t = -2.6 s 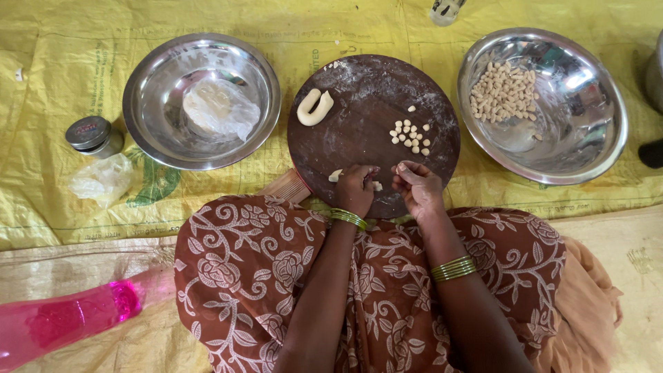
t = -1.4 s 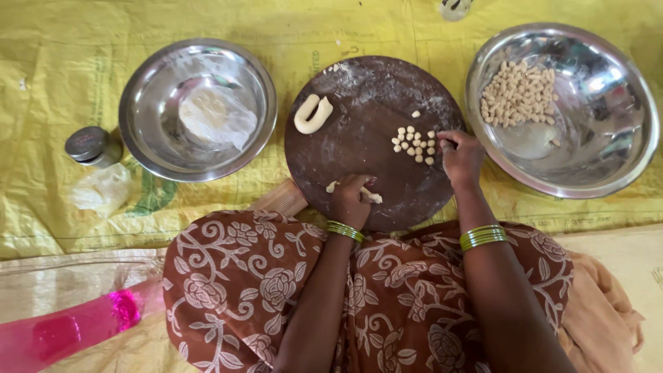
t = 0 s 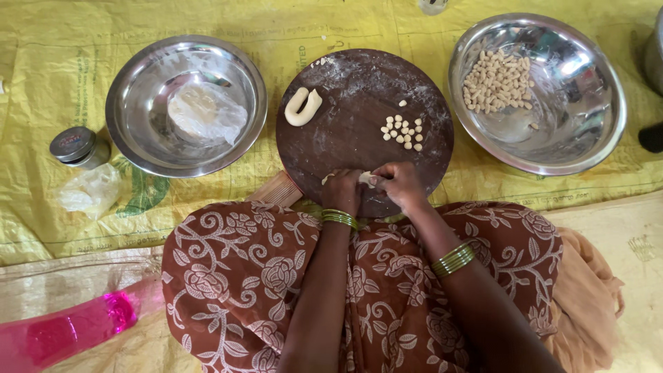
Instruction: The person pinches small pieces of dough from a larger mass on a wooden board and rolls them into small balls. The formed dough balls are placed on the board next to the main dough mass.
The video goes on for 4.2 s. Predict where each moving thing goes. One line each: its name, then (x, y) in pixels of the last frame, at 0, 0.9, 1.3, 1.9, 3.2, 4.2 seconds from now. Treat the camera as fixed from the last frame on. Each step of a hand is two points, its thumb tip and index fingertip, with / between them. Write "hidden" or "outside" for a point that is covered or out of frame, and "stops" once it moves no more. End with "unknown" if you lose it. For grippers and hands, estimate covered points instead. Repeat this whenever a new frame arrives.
small dough ball: hidden (384, 170) (399, 165) (395, 165) (433, 121) (424, 114)
left hand: (361, 185)/(361, 172) (359, 185)/(359, 168) (359, 188)/(361, 170) (360, 197)/(365, 178) (372, 191)/(373, 180) (377, 191)/(378, 171)
right hand: (371, 179)/(372, 178) (391, 167)/(391, 163) (401, 156)/(395, 162) (404, 159)/(395, 160) (437, 116)/(433, 118) (426, 113)/(427, 109)

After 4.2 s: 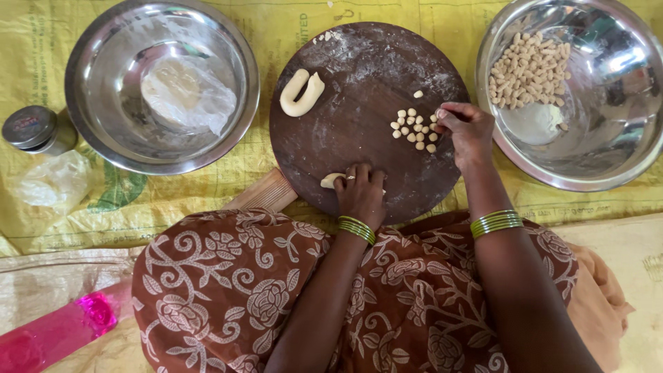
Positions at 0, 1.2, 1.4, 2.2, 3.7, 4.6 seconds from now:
small dough ball: (439, 114) (417, 111) stops
left hand: (378, 197)/(381, 175) (362, 195)/(360, 185) (365, 203)/(360, 190) (359, 190)/(363, 179) (362, 186)/(359, 172) (359, 195)/(363, 175)
right hand: (442, 111)/(443, 106) (365, 190)/(364, 179) (368, 187)/(371, 183) (386, 183)/(376, 175) (401, 167)/(394, 167) (410, 167)/(403, 162)

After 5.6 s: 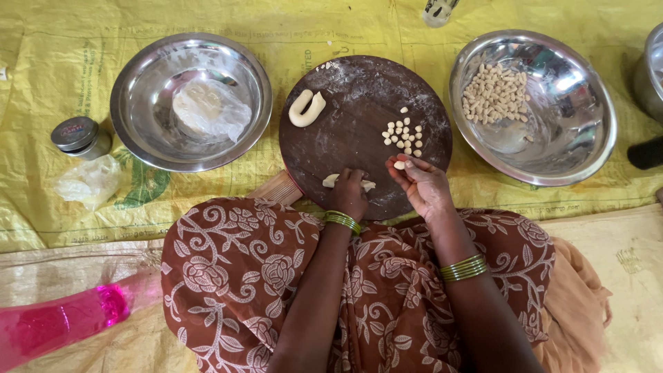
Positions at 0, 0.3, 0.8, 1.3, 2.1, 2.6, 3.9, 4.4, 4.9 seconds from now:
short dough strip: (347, 182) (350, 182) (344, 181) (333, 151) (357, 156) (345, 163) (337, 174) (346, 177) (346, 177)
small dough ball: (400, 165) (405, 164) (414, 152) (420, 129) hidden hidden hidden hidden hidden
small dough ball: hidden hidden hidden hidden hidden hidden (372, 176) (388, 166) (383, 172)
left hand: (361, 194)/(364, 175) (362, 193)/(364, 176) (366, 194)/(366, 177) (366, 188)/(371, 179) (357, 178)/(346, 157) (358, 190)/(363, 178) (370, 172)/(367, 169) (370, 199)/(384, 173) (385, 183)/(381, 165)
right hand: (409, 161)/(401, 157) (403, 163)/(404, 158) (417, 150)/(412, 151) (428, 132)/(425, 124) (384, 188)/(360, 168) (369, 187)/(367, 180) (375, 177)/(374, 166) (388, 171)/(384, 164) (386, 168)/(382, 172)

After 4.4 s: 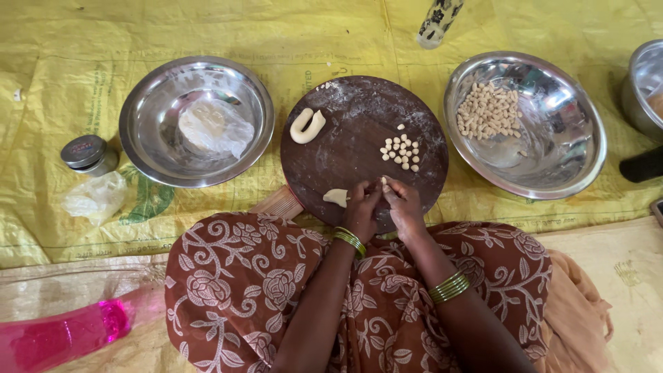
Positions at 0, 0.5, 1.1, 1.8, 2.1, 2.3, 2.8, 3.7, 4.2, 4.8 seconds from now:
short dough strip: (336, 197) (336, 197) (336, 197) (336, 197) (336, 197) (336, 197) (336, 197) (336, 197) (355, 190) (350, 192)
small dough ball: (383, 181) (378, 187) (377, 190) (376, 188) (377, 183) (384, 182) (431, 167) (408, 171) stops
left hand: (367, 214)/(380, 188) (381, 198)/(377, 181) (375, 190)/(379, 182) (340, 175)/(342, 172) (340, 176)/(341, 172) (340, 176)/(342, 172) (347, 176)/(346, 171) (363, 182)/(360, 173) (358, 195)/(356, 187) (352, 197)/(346, 178)
right hand: (384, 187)/(379, 179) (382, 183)/(378, 188) (381, 188)/(375, 193) (379, 186)/(374, 178) (385, 189)/(376, 177) (384, 180)/(380, 179) (434, 162)/(432, 162) (406, 170)/(403, 174) (378, 187)/(378, 182) (371, 203)/(359, 190)

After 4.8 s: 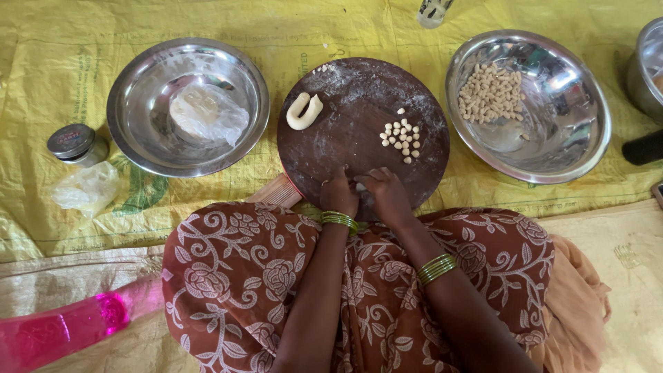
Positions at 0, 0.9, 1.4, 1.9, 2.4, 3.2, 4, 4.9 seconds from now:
small dough ball: hidden (367, 186) (379, 173) (386, 173) (395, 171) (398, 167) (420, 161) (416, 160)
left hand: (352, 186)/(345, 166) (354, 191)/(359, 183) (359, 191)/(360, 182) (359, 192)/(360, 183) (361, 193)/(358, 184) (361, 193)/(359, 184) (362, 190)/(364, 182) (356, 188)/(360, 177)
right hand: (371, 192)/(359, 179) (370, 185)/(367, 185) (384, 174)/(385, 170) (384, 172)/(379, 164) (394, 167)/(389, 167) (398, 163)/(394, 164) (425, 156)/(419, 155) (428, 162)/(425, 159)

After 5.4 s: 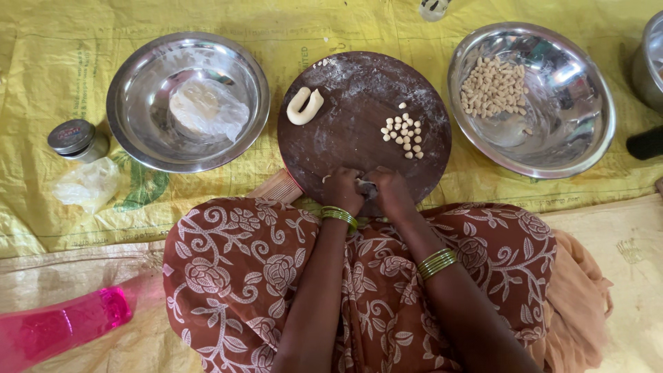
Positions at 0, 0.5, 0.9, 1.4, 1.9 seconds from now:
small dough piece: hidden (375, 185) (389, 163) (382, 165) (371, 162)
left hand: (356, 185)/(360, 174) (361, 190)/(365, 180) (363, 186)/(360, 178) (380, 175)/(376, 161) (371, 168)/(368, 153)
right hand: (372, 185)/(365, 179) (375, 186)/(376, 183) (397, 164)/(397, 160) (390, 165)/(389, 161) (384, 169)/(378, 163)

